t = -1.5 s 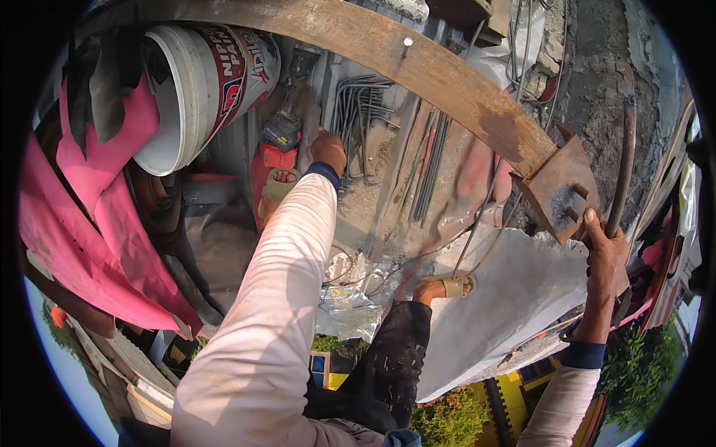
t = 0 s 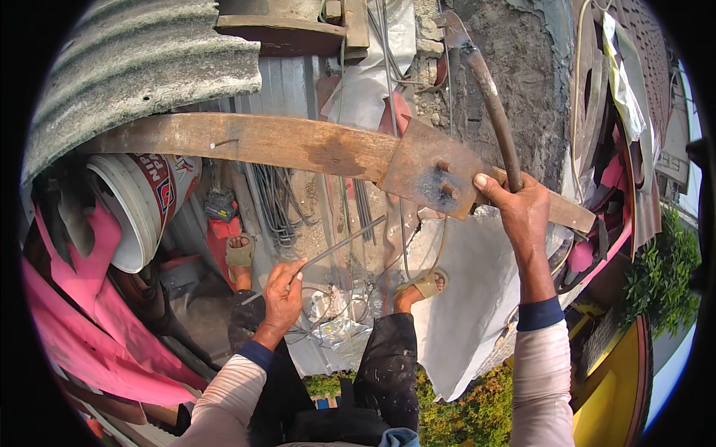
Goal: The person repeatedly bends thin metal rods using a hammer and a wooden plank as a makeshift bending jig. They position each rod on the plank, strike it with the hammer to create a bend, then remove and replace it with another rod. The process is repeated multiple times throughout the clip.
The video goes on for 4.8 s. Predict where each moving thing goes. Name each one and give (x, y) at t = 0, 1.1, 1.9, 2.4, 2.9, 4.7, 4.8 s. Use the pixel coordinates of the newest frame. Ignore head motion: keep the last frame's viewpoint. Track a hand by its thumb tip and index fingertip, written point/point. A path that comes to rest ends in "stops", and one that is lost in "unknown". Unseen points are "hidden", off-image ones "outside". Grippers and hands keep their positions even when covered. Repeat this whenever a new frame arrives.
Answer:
thin metal rod: (317, 258) (347, 116) (351, 113) (355, 111) (346, 109) stops
rusty hammer-like bending tool: (493, 103) (472, 100) (470, 101) (470, 100) (467, 96) (510, 158) (510, 157)
left hand: (299, 274)/(305, 260) (326, 110)/(351, 112) (323, 106)/(330, 92) (347, 96)/(307, 73) (340, 92)/(304, 86) (317, 80)/(298, 89) (316, 80)/(297, 89)
right hand: (479, 176)/(492, 182) (461, 173)/(485, 180) (462, 173)/(485, 180) (464, 172)/(486, 182) (463, 171)/(485, 179) (553, 158)/(575, 151) (551, 154)/(573, 146)

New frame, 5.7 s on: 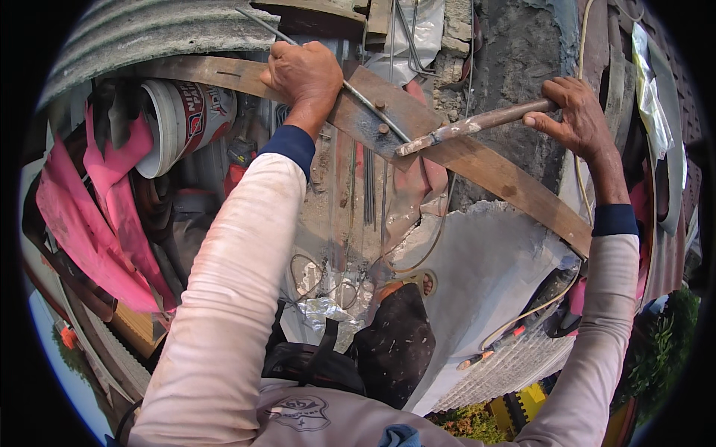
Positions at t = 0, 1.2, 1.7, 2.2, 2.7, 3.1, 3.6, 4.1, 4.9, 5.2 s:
thin metal rod: (329, 74) (321, 68) (335, 64) (340, 66) (335, 62) (340, 65) (338, 57) (394, 76) (336, 98) (338, 94)
rusty hammer-like bending tool: (479, 123) (437, 202) (438, 201) (439, 207) (425, 209) (424, 207) (504, 130) (662, 112) (504, 80) (508, 96)
left hand: (305, 44)/(289, 48) (293, 39)/(291, 46) (304, 47)/(301, 50) (316, 47)/(302, 51) (304, 41)/(298, 45) (315, 42)/(302, 47) (309, 21)/(309, 21) (395, 84)/(416, 83) (359, 111)/(365, 105) (359, 107)/(362, 102)
right hand: (521, 123)/(558, 111) (453, 233)/(484, 267) (455, 239)/(480, 274) (455, 253)/(477, 286) (437, 252)/(456, 287) (434, 258)/(450, 292) (452, 203)/(451, 230) (556, 176)/(571, 154) (466, 154)/(468, 155) (461, 159)/(465, 160)

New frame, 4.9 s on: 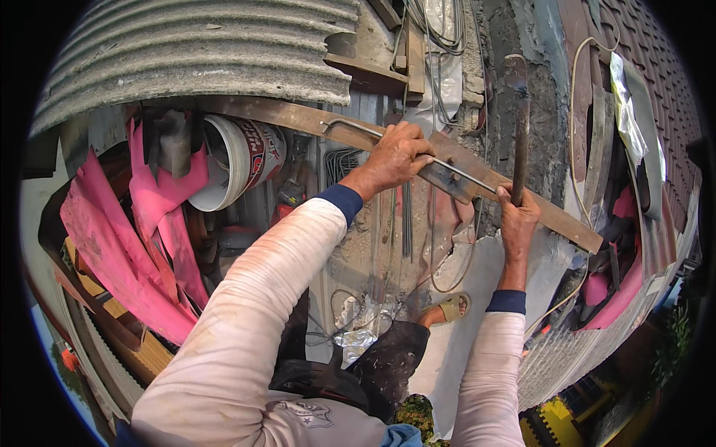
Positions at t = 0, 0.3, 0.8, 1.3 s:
thin metal rod: (409, 151) (411, 148) (412, 148) (418, 137)
rusty hammer-like bending tool: (522, 134) (524, 144) (513, 142) (499, 153)
right hand: (501, 189)/(502, 189) (495, 193)/(498, 193) (496, 195)/(500, 195) (489, 204)/(495, 203)

